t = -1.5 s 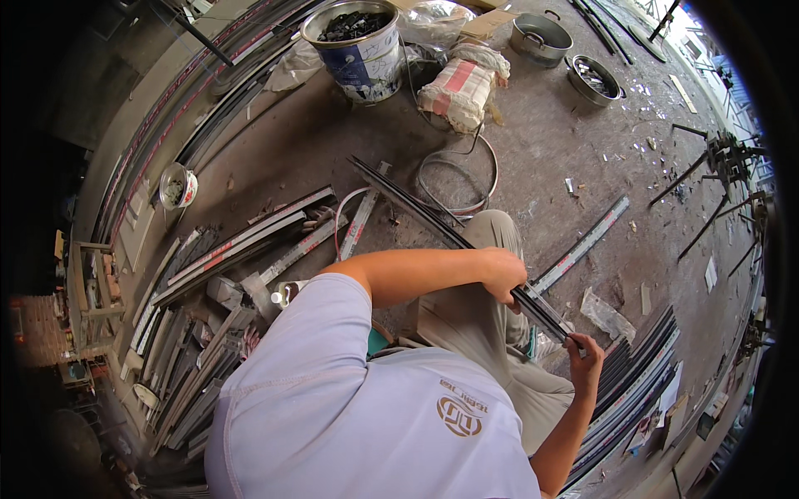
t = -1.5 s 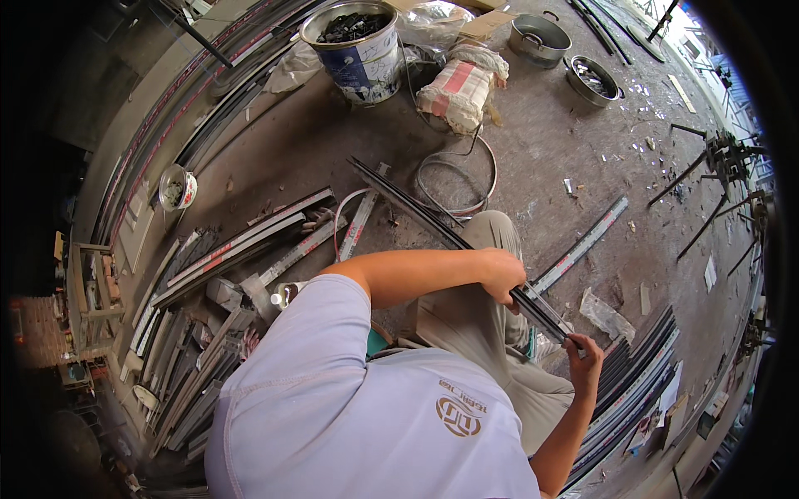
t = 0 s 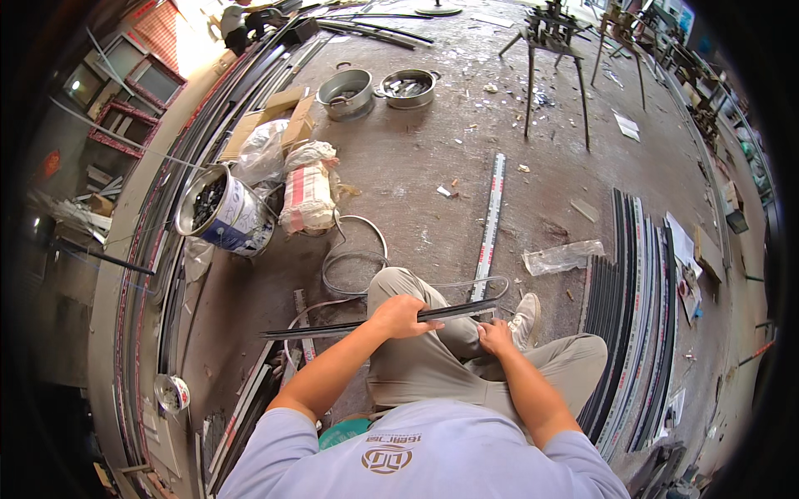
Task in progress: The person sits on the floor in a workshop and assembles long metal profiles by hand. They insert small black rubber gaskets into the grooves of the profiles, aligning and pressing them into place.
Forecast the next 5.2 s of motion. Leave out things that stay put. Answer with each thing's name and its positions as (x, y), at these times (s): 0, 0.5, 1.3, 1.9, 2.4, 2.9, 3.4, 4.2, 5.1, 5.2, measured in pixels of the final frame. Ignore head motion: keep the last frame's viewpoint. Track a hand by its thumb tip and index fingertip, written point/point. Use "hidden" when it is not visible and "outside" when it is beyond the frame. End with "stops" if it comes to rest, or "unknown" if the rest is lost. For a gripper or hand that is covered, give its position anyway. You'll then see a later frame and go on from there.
long black metal profile: (381, 324) (398, 312) (395, 317) (397, 320) (382, 322) (391, 312) (403, 312) (592, 285) (570, 340) (572, 340)
green-handled scissors: (491, 322) (495, 315) (512, 338) (512, 341) (514, 321) (510, 316) (491, 307) (496, 318) stops
left hand: (439, 328)/(423, 320) (438, 320)/(420, 314) (444, 321)/(428, 314) (441, 318)/(429, 314) (448, 320)/(433, 316) (443, 310)/(419, 316) (439, 314)/(416, 312) (522, 301)/(530, 280) (377, 292)/(371, 275) (377, 294)/(371, 276)
right hand: (479, 330)/(481, 321) (495, 324)/(499, 315) (509, 320)/(500, 319) (509, 322)/(500, 320) (511, 313)/(503, 310) (510, 304)/(504, 297) (498, 306)/(512, 289) (619, 348)/(628, 336) (552, 395)/(556, 398) (553, 397)/(558, 399)

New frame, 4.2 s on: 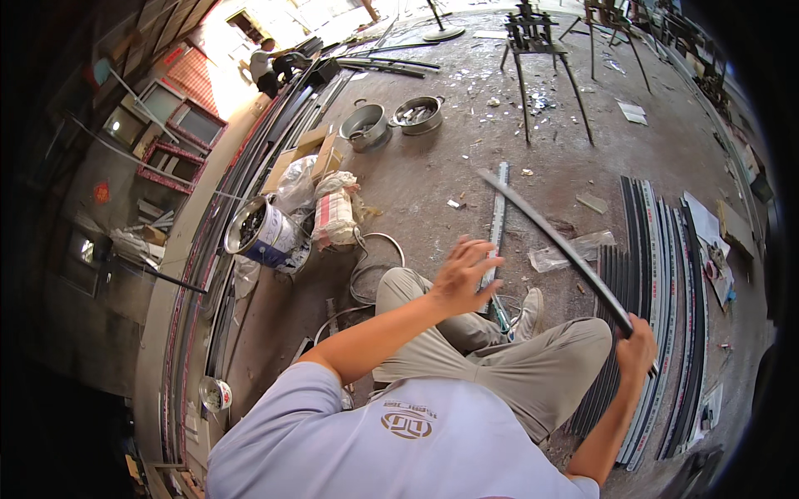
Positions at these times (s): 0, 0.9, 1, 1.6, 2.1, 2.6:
long black metal profile: (583, 267) (583, 334) (586, 333) hidden hidden hidden
green-handled scissors: (499, 313) (499, 313) (499, 313) (499, 313) (491, 302) (494, 289)
left hand: (493, 283)/(497, 263) (385, 294)/(381, 280) (385, 295)/(381, 281) (394, 313)/(382, 293) stops
right hand: (622, 331)/(630, 316) (568, 393)/(573, 396) (570, 395)/(576, 397) (549, 286)/(556, 280) (493, 316)/(496, 307) (505, 303)/(510, 300)

